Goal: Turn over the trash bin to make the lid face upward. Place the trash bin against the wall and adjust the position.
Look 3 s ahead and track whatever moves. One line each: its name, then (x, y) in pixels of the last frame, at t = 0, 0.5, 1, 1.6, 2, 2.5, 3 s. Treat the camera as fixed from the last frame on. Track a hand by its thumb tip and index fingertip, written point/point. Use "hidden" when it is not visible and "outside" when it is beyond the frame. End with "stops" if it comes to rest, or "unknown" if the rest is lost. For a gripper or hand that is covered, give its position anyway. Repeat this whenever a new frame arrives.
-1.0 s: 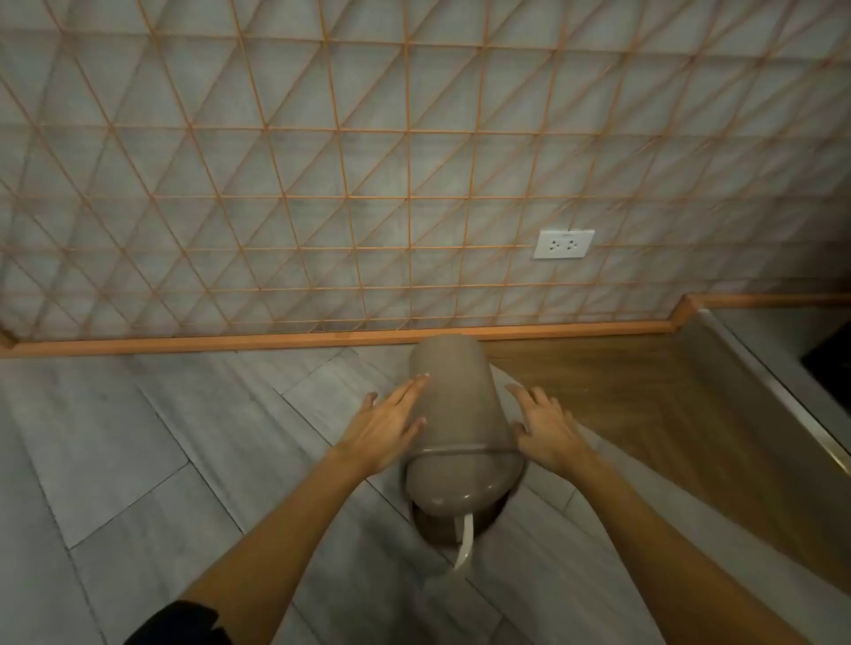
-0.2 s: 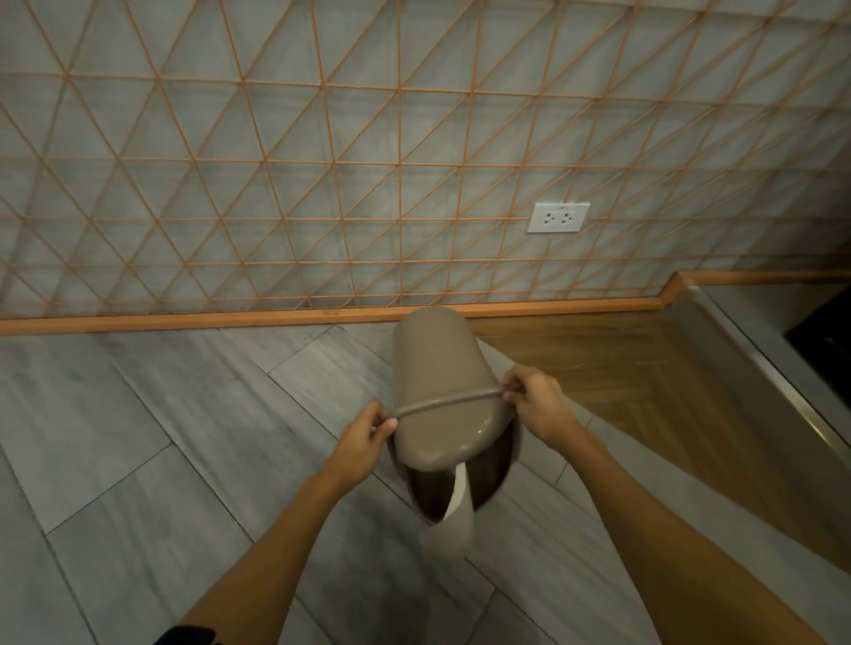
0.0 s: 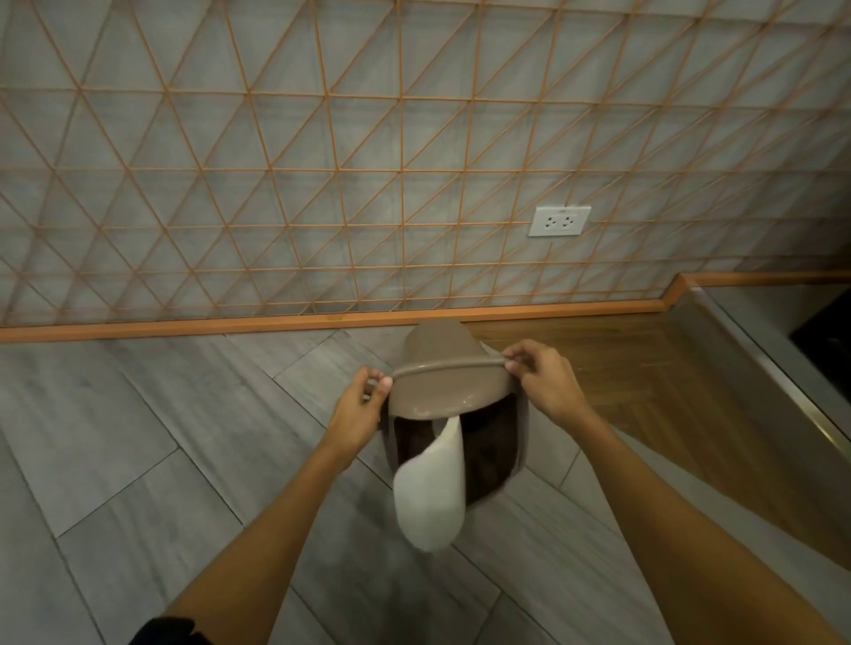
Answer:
taupe trash bin with white swing lid: (452, 423) (451, 411) (463, 403) (451, 374) (453, 372) (445, 331) (442, 304)
left hand: (389, 376)/(390, 385) (390, 324)/(403, 337) (389, 346)/(385, 364) (402, 332)/(388, 342) (450, 404)/(387, 362) (437, 350)/(384, 314) (438, 309)/(391, 281)
right hand: (511, 363)/(504, 355) (527, 347)/(520, 349) (554, 376)/(547, 370) (516, 412)/(523, 382) (471, 417)/(503, 366) (466, 359)/(491, 319) (463, 319)/(483, 289)

